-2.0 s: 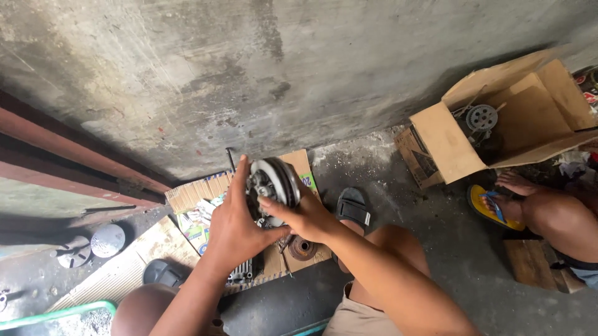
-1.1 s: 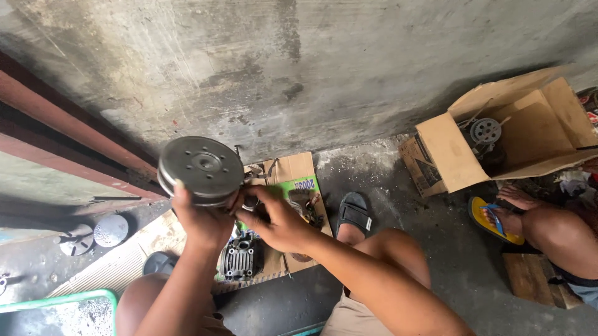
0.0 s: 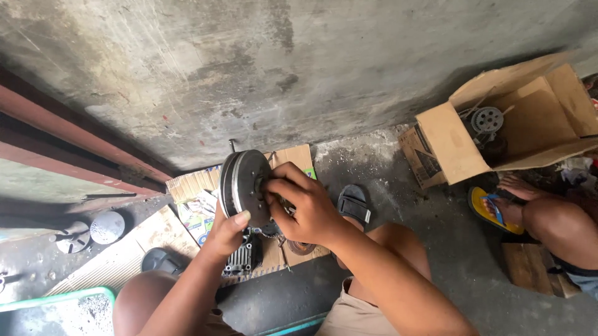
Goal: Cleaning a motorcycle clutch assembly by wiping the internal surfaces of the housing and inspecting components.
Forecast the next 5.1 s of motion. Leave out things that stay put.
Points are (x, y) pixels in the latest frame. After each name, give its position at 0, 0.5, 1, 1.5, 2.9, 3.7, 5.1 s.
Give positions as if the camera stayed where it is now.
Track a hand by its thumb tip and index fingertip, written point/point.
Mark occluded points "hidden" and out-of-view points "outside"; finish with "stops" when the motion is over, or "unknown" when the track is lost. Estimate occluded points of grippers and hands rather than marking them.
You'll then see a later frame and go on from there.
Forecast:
round metal clutch assembly: (245, 189) (249, 191) (245, 192) (242, 189) (241, 185) (282, 187) (336, 152)
dirty olive rag strip: (265, 186) (273, 194) (264, 190) (260, 191) (260, 186) (261, 184) (306, 169)
left hand: (252, 211)/(251, 170) (252, 214)/(249, 175) (243, 208)/(248, 174) (229, 204)/(252, 183) (238, 192)/(240, 165) (265, 183)/(256, 149) (299, 192)/(299, 205)
right hand: (269, 191)/(262, 194) (268, 188)/(264, 187) (268, 195)/(256, 197) (268, 196)/(258, 192) (269, 190)/(257, 187) (285, 179)/(276, 139) (376, 149)/(354, 125)

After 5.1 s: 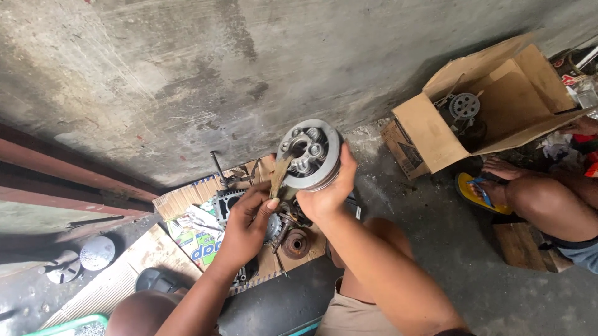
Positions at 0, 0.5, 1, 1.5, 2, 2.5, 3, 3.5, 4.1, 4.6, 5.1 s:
round metal clutch assembly: (309, 155) (325, 145) (323, 145) (324, 146) (321, 149) (280, 171) (290, 163) (330, 137) (328, 141) (258, 190) (223, 190)
dirty olive rag strip: (280, 175) (289, 175) (282, 170) (284, 171) (284, 169) (257, 186) (267, 180) (293, 172) (206, 174) hidden hidden
left hand: (275, 198)/(277, 211) (281, 208)/(286, 219) (263, 200)/(263, 188) (266, 198)/(265, 188) (264, 195)/(264, 187) (267, 198)/(254, 176) (272, 199)/(267, 187) (274, 207)/(278, 206) (192, 183)/(179, 174) (293, 241)/(228, 156) (261, 224)/(232, 177)
right hand: (346, 148)/(324, 126) (359, 135)/(338, 111) (357, 136)/(337, 110) (359, 137)/(336, 115) (351, 139)/(333, 116) (290, 155)/(274, 139) (311, 153)/(292, 132) (360, 126)/(339, 108) (364, 132)/(337, 109) (264, 176)/(254, 144) (253, 189)/(239, 153)

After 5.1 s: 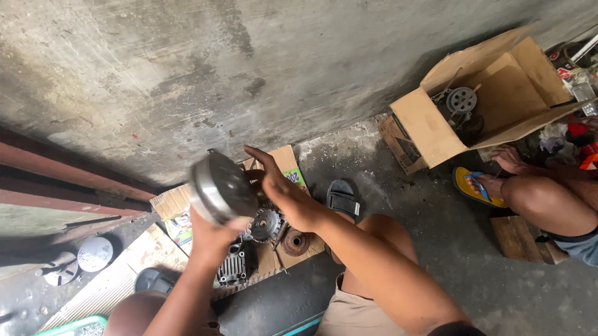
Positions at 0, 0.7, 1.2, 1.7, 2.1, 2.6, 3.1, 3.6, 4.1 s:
round metal clutch assembly: (222, 189) (102, 189) (190, 187) (228, 194) (228, 195) (224, 192) (223, 192) (220, 195) (228, 196)
dirty olive rag strip: hidden (228, 182) (308, 136) (247, 194) (259, 199) (241, 193) (252, 194) (239, 199) (257, 200)
left hand: (262, 222)/(231, 176) (85, 211)/(127, 184) (162, 215)/(187, 173) (239, 224)/(229, 181) (243, 220)/(232, 178) (232, 217)/(225, 184) (231, 219)/(225, 188) (237, 221)/(228, 180) (247, 226)/(232, 179)
right hand: (254, 187)/(238, 152) (271, 172)/(274, 179) (296, 143)/(304, 147) (243, 198)/(240, 200) (251, 199)/(243, 198) (254, 200)/(234, 197) (251, 194)/(252, 186) (241, 198)/(229, 197) (245, 199)/(244, 196)

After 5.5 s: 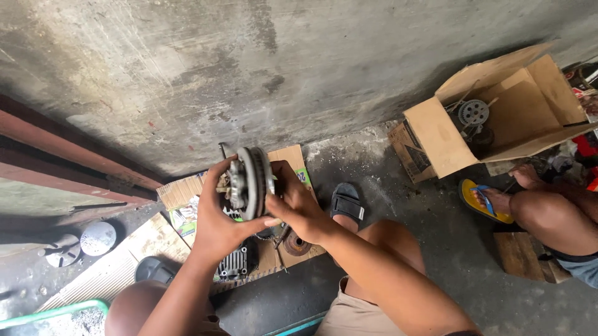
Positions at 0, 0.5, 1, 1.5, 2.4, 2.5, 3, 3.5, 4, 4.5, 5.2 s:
round metal clutch assembly: (250, 183) (274, 179) (268, 178) (290, 166) (294, 169) (280, 179) (228, 186) (178, 174) (153, 171) (209, 179) (238, 190)
dirty olive rag strip: (223, 188) (238, 178) (240, 173) (246, 173) (256, 178) (301, 169) (268, 185) (185, 159) (248, 185) (289, 164) (262, 187)
left hand: (272, 222)/(231, 158) (229, 185)/(234, 157) (238, 180)/(235, 172) (224, 178)/(222, 184) (254, 190)/(217, 158) (287, 243)/(236, 151) (274, 218)/(217, 155) (161, 187)/(177, 155) (133, 187)/(150, 144) (209, 205)/(211, 172) (255, 230)/(233, 148)
right hand: (265, 195)/(259, 177) (273, 199)/(275, 138) (265, 210)/(271, 143) (290, 168)/(288, 131) (295, 159)/(287, 134) (285, 178)/(274, 148) (279, 174)/(258, 152) (226, 219)/(227, 201) (273, 185)/(285, 197) (283, 173)/(281, 165) (266, 196)/(256, 199)

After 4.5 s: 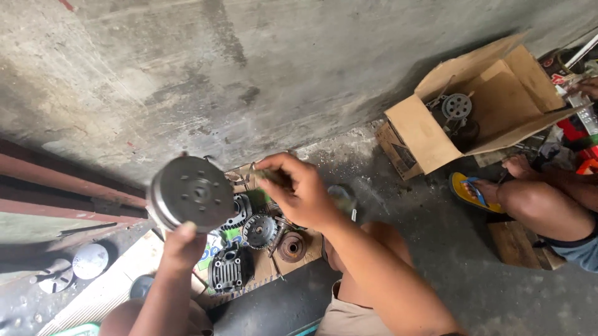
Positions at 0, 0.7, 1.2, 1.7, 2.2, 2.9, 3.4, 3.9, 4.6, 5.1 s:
round metal clutch assembly: (191, 194) (215, 204) (216, 207) (212, 205) (213, 213) (217, 209) (216, 199) (220, 199) (227, 195) (255, 185)
dirty olive rag strip: (265, 175) (239, 200) (250, 204) (247, 199) (240, 211) (239, 209) (252, 206) (249, 202) (253, 195) (221, 196)
left hand: (191, 220)/(192, 187) (234, 243)/(210, 163) (230, 245)/(206, 162) (230, 240)/(203, 157) (232, 251)/(206, 163) (230, 244)/(211, 165) (234, 226)/(209, 163) (234, 228)/(211, 174) (249, 223)/(199, 185) (223, 198)/(230, 180)
right hand: (260, 184)/(258, 175) (244, 208)/(234, 211) (233, 208)/(236, 203) (237, 205)/(238, 191) (236, 210)/(229, 211) (242, 206)/(230, 210) (239, 200)/(233, 196) (237, 201)/(233, 200) (238, 202)/(238, 184) (255, 196)/(256, 149)

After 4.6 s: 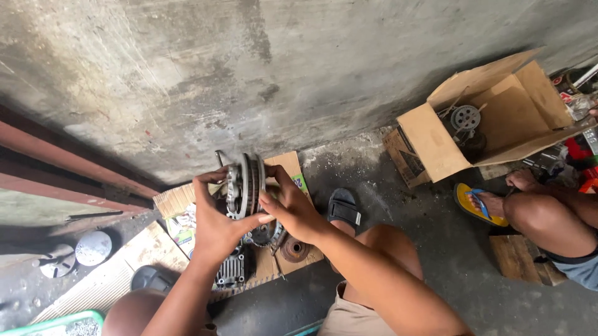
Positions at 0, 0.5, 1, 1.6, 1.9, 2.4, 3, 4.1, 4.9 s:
round metal clutch assembly: (246, 189) (275, 180) (300, 156) (328, 143) (285, 175) (251, 199) (174, 182) (232, 195) (248, 198)
dirty olive rag strip: (271, 189) (240, 188) (263, 170) (189, 178) (241, 201) (269, 186) (229, 225) (269, 181) (271, 198)
left hand: (266, 217)/(217, 177) (242, 191)/(249, 173) (247, 190)/(258, 198) (160, 176)/(164, 199) (277, 235)/(223, 162) (276, 237)/(237, 167) (172, 217)/(183, 171) (229, 219)/(243, 185) (248, 224)/(243, 189)
right hand: (258, 195)/(256, 178) (276, 190)/(276, 145) (309, 152)/(306, 129) (344, 131)/(332, 125) (284, 172)/(284, 148) (270, 193)/(254, 166) (234, 240)/(228, 218) (279, 191)/(275, 188) (269, 200)/(265, 201)

